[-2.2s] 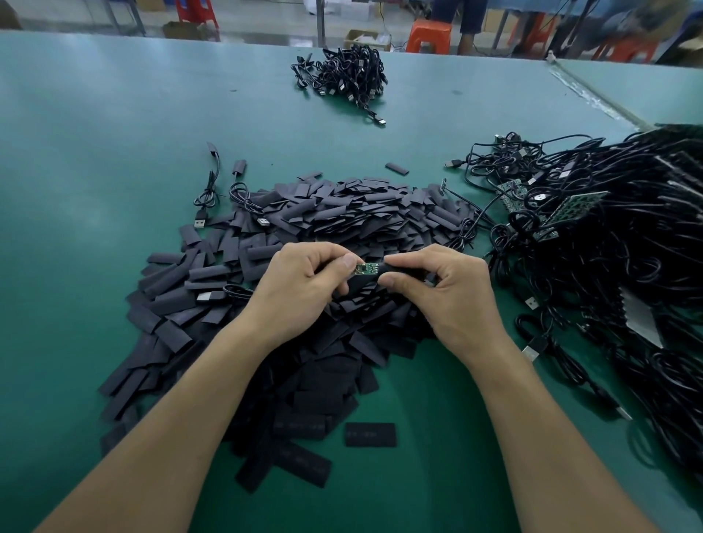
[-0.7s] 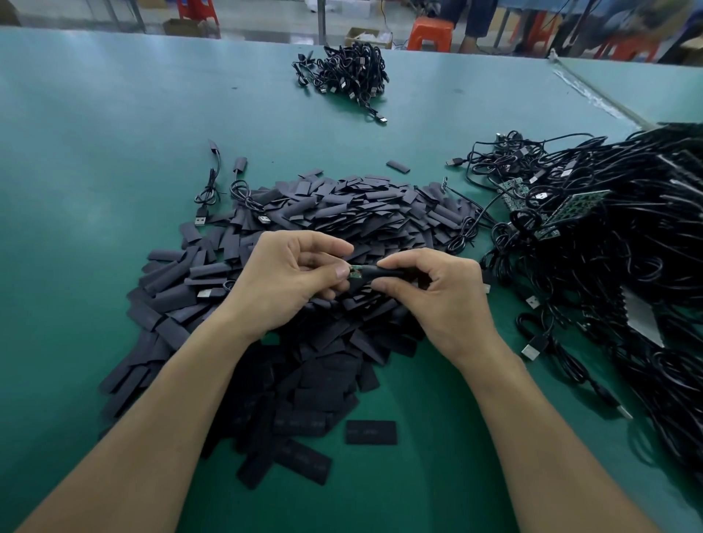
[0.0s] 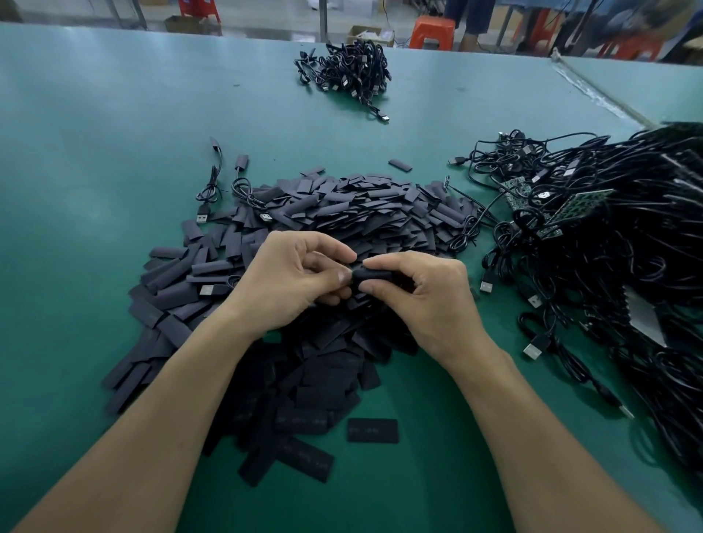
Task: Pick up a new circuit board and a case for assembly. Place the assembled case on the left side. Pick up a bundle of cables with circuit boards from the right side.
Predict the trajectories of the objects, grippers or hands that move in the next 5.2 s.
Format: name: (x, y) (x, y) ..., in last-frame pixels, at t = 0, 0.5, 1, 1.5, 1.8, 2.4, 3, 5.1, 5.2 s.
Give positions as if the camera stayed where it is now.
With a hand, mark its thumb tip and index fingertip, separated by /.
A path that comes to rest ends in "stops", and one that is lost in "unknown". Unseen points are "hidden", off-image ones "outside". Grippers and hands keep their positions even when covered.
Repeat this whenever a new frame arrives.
black USB cable with small circuit board: (349, 274) (342, 259) (350, 254) (274, 163) (258, 209) (240, 195) stops
flat black sleeve case: (373, 275) (363, 253) (374, 251) (290, 121) (247, 158) (241, 154) stops
green circuit board panel with black cables: (580, 207) (580, 207) (580, 207) (580, 207) (580, 207) (580, 207) hidden (398, 212) (399, 223)
left hand: (345, 274)/(351, 262) (340, 262)/(341, 250) (353, 259)/(355, 244) (255, 152)/(261, 203) (250, 175)/(241, 184) (347, 240)/(350, 241) (342, 246)/(347, 246) (379, 244)/(354, 221) (388, 248)/(366, 199)
right hand: (364, 282)/(367, 258) (371, 259)/(379, 241) (371, 255)/(393, 252) (407, 249)/(413, 246) (377, 269)/(376, 274) (372, 269)/(369, 269) (503, 234)/(579, 184) (506, 101)/(517, 95) (497, 173)/(496, 180)

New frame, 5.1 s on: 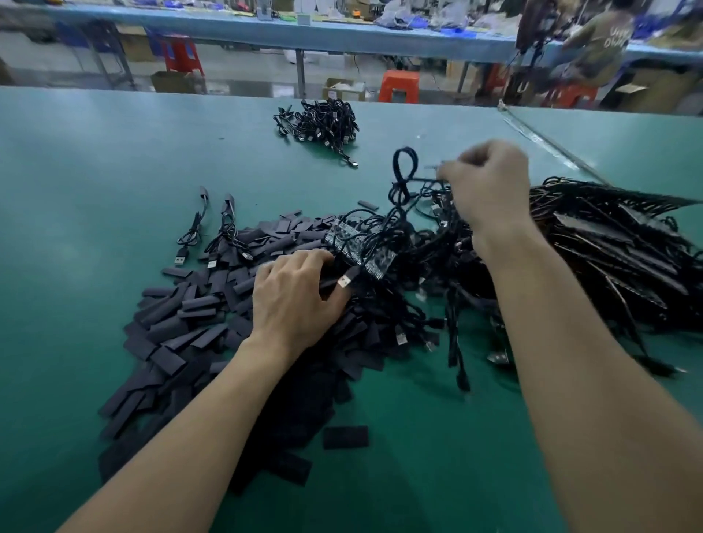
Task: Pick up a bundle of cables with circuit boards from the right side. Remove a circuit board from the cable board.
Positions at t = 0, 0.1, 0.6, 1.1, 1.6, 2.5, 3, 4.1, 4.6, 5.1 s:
green circuit board panel with black cables: (362, 248) (364, 257) (383, 270) (399, 288) (393, 292) (424, 292) (410, 268) (410, 275) (423, 288) (412, 292)
left hand: (349, 275)/(328, 256) (357, 279)/(337, 238) (363, 273)/(377, 238) (388, 273)/(392, 258) (373, 281)/(380, 266) (429, 310)/(417, 259) (384, 283)/(378, 241) (379, 259)/(386, 263) (374, 261)/(384, 267) (353, 265)/(361, 266)
right hand: (438, 161)/(446, 156) (442, 213)/(441, 219) (382, 236)/(386, 236) (467, 252)/(449, 243) (399, 279)/(396, 266) (412, 242)/(406, 236) (454, 259)/(446, 246) (408, 255)/(407, 253) (386, 260)/(396, 251) (424, 243)/(420, 248)

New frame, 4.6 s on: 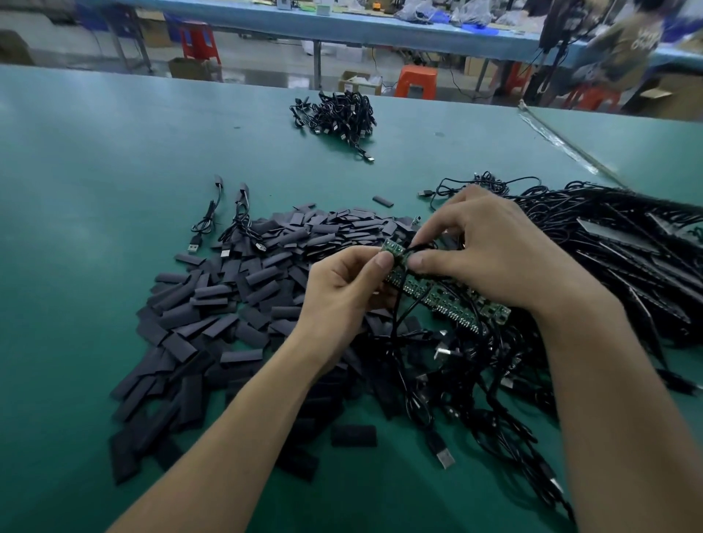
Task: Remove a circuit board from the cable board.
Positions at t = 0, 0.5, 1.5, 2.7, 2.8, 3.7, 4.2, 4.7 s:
green circuit board panel with black cables: (442, 289) (429, 292) (417, 281) (486, 165) (495, 167) (431, 277) (414, 270) (403, 277)
left hand: (391, 258)/(401, 265) (369, 262)/(377, 263) (384, 257)/(390, 252) (454, 230)/(415, 208) (471, 259)/(436, 242) (408, 265)/(415, 262) (380, 263)/(376, 285) (390, 271)/(388, 272)
right hand: (404, 258)/(414, 250) (442, 242)/(439, 248) (388, 247)/(389, 247) (531, 166)/(539, 162) (525, 190)/(536, 185) (405, 224)/(428, 277) (478, 225)/(472, 312) (388, 264)/(388, 268)

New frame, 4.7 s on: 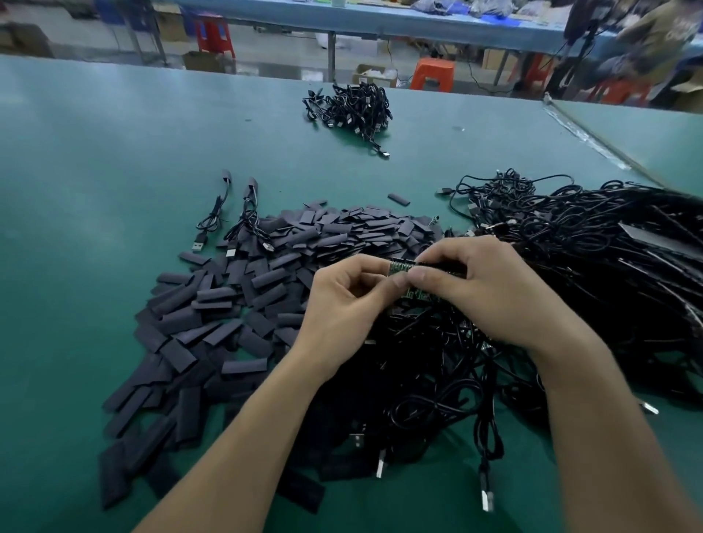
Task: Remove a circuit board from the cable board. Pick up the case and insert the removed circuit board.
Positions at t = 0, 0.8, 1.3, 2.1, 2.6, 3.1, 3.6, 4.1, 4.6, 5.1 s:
green circuit board panel with black cables: (423, 286) (433, 289) (544, 278) (613, 290) stops
black USB cable with small circuit board: hidden (394, 277) (345, 179) (324, 196) (323, 246) (352, 270) (360, 278) (357, 279) (358, 282) (359, 287)
flat black sleeve case: hidden hidden hidden hidden (418, 270) (378, 265) (380, 288) (388, 278) (387, 282) (393, 290)
left hand: (409, 277)/(406, 278) (391, 266)/(398, 271) (320, 145)/(331, 155) (311, 193)/(328, 195) (320, 255)/(319, 267) (340, 271)/(356, 268) (342, 278)/(356, 272) (343, 277)/(361, 269) (344, 279)/(362, 276) (345, 283)/(363, 281)
right hand: (406, 270)/(406, 274) (408, 267)/(406, 280) (525, 230)/(534, 261) (424, 286)/(410, 293) (403, 273)/(422, 265) (371, 267)/(374, 252) (364, 300)/(369, 275) (377, 285)/(385, 268) (377, 288)/(382, 276) (370, 298)/(377, 276)

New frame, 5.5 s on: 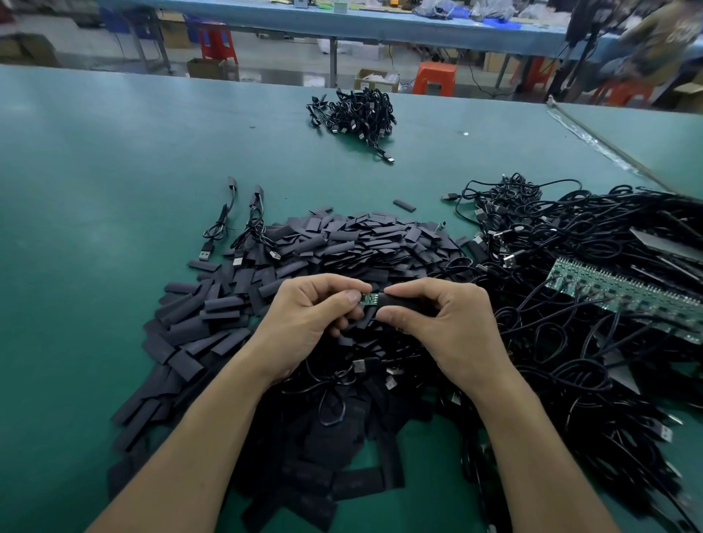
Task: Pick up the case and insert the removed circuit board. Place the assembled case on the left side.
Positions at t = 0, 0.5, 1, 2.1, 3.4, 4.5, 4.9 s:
green circuit board panel with black cables: (626, 298) (626, 298) (626, 298) (626, 298) (626, 298) (626, 298) (614, 304)
black USB cable with small circuit board: (369, 299) (369, 312) (365, 307) (363, 314) (351, 300) (282, 218) (269, 218)
flat black sleeve case: (402, 303) (401, 314) (399, 309) (390, 315) (371, 289) (290, 193) (278, 192)
left hand: (354, 293)/(373, 292) (359, 304)/(377, 301) (355, 294)/(356, 300) (359, 313)/(359, 303) (351, 298)/(348, 288) (262, 186)/(284, 210) (254, 177)/(248, 193)
right hand: (377, 312)/(382, 289) (374, 321)/(378, 301) (375, 314)/(379, 295) (368, 326)/(371, 301) (380, 300)/(388, 270) (509, 274)/(508, 252) (567, 282)/(568, 260)

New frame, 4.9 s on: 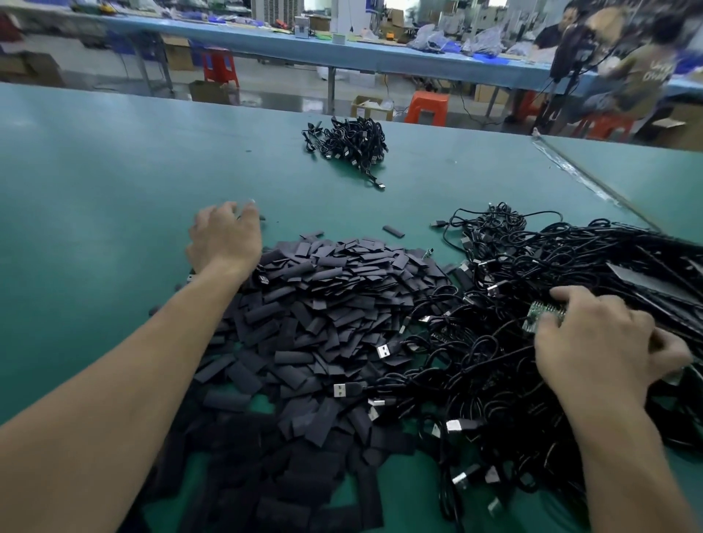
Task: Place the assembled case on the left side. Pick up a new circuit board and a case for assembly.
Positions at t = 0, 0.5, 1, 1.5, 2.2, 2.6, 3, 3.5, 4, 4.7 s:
green circuit board panel with black cables: (593, 339) (480, 323) (464, 339) (451, 337) (531, 352) (581, 361) stops
black USB cable with small circuit board: (259, 246) (244, 245) stops
flat black sleeve case: (269, 220) (254, 219) stops
black USB cable with small circuit board: hidden hidden (432, 321) (427, 324) (260, 110) (350, 260) (352, 293) (344, 313) (350, 327) (339, 322)
flat black sleeve case: hidden hidden hidden hidden hidden hidden hidden (393, 313) (385, 320) (378, 336)
left hand: (247, 203)/(240, 218) (454, 315)/(442, 307) (437, 330)/(434, 328) (427, 322)/(426, 324) (224, 43)/(254, 79) (353, 249)/(359, 250) (352, 295)/(354, 299) (344, 316)/(344, 331) (336, 326)/(357, 316) (357, 330)/(352, 343)
right hand: (549, 314)/(550, 292) (444, 312)/(442, 309) (431, 317)/(427, 314) (433, 319)/(425, 327) (521, 297)/(524, 321) (396, 298)/(392, 289) (365, 312)/(377, 309) (374, 308)/(372, 302) (370, 331)/(381, 310) (350, 349)/(350, 320)

